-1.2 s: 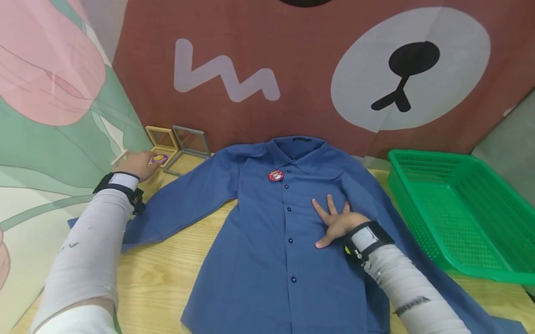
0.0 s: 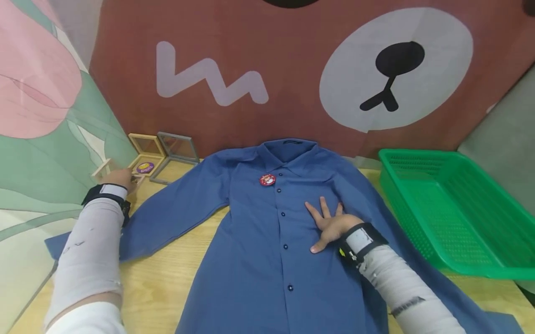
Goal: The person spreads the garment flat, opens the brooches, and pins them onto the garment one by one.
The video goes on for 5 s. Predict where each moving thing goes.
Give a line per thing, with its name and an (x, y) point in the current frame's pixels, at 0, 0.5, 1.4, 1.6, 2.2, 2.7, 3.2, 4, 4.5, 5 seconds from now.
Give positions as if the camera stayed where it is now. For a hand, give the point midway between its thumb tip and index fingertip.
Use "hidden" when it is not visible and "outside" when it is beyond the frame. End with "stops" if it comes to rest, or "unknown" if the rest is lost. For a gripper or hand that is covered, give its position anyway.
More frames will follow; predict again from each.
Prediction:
yellow and gray round badge: hidden hidden (130, 168) (133, 166) (147, 166) (176, 166) (202, 169) (262, 189) (285, 201) (313, 219)
right hand: (312, 227) (312, 227) (312, 227) (312, 227) (311, 227) (312, 226) (312, 226) (311, 226) (311, 220) (310, 212)

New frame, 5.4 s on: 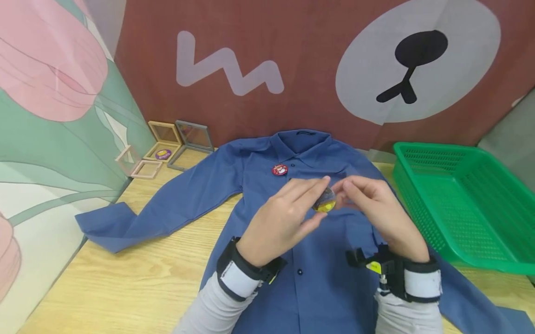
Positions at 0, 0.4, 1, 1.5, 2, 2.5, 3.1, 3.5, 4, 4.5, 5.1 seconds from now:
yellow and gray round badge: (325, 200) (328, 198) (331, 192) (328, 192) (319, 186) (316, 183) (308, 185) (304, 182) (288, 201) (291, 195) (291, 195)
left hand: (331, 198) (333, 195) (329, 200) (318, 205) (312, 197) (312, 197) (302, 190) (298, 186) (295, 196) (297, 192) (289, 190)
right hand: (336, 189) (332, 191) (336, 188) (331, 189) (316, 184) (319, 185) (311, 188) (306, 192) (292, 209) (282, 203) (288, 205)

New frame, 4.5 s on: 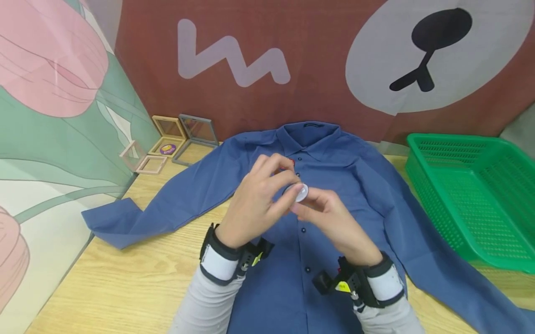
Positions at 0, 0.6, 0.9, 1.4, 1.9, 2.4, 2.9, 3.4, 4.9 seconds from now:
yellow and gray round badge: (298, 192) (297, 193) (293, 202) (302, 192) (307, 189) (314, 191) (315, 191) (316, 187) (292, 153)
left hand: (304, 189) (296, 187) (299, 192) (299, 184) (300, 185) (304, 192) (305, 191) (311, 182) (296, 152)
right hand: (288, 201) (295, 203) (298, 212) (307, 202) (315, 197) (318, 192) (315, 191) (318, 187) (308, 152)

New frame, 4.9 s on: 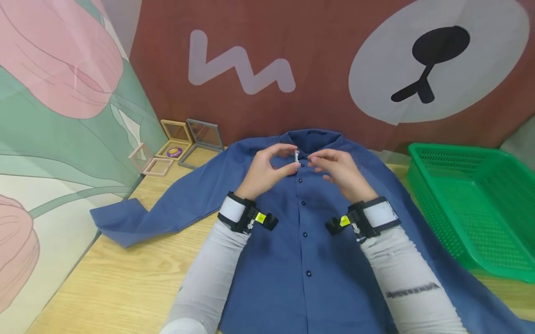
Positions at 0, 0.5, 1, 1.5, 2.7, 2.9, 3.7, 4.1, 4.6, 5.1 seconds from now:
yellow and gray round badge: (297, 158) (289, 169) (283, 179) (285, 182) stops
left hand: (300, 157) (290, 165) (285, 176) stops
right hand: (312, 158) (296, 168) (295, 188) (298, 183) (296, 184) (296, 184) (294, 187) (296, 189) (295, 182) (294, 183)

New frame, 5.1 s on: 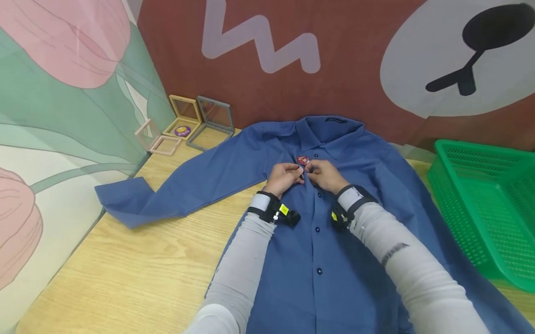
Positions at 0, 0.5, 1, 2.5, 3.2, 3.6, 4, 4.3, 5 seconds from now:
left hand: (304, 168) (305, 169) (305, 161) (308, 169) (308, 170) (309, 170) (311, 170) (306, 176) (309, 180)
right hand: (309, 174) (310, 179) (309, 168) (309, 171) (309, 174) (310, 175) (323, 171) (326, 178) (322, 170)

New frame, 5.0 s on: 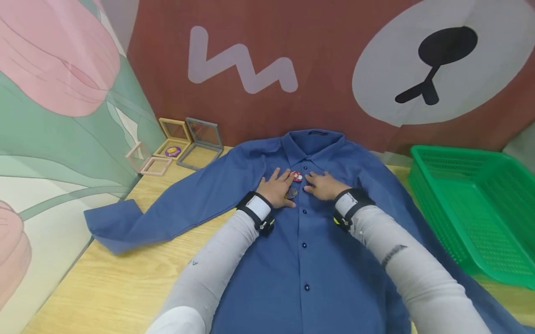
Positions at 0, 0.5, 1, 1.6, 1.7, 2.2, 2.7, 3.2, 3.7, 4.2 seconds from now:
left hand: (295, 189) (295, 187) (274, 191) (270, 192) (270, 190) (260, 188) (237, 173) (216, 163) (198, 150) (179, 142)
right hand: (308, 180) (301, 182) (317, 188) (320, 189) (320, 190) (321, 206) stops

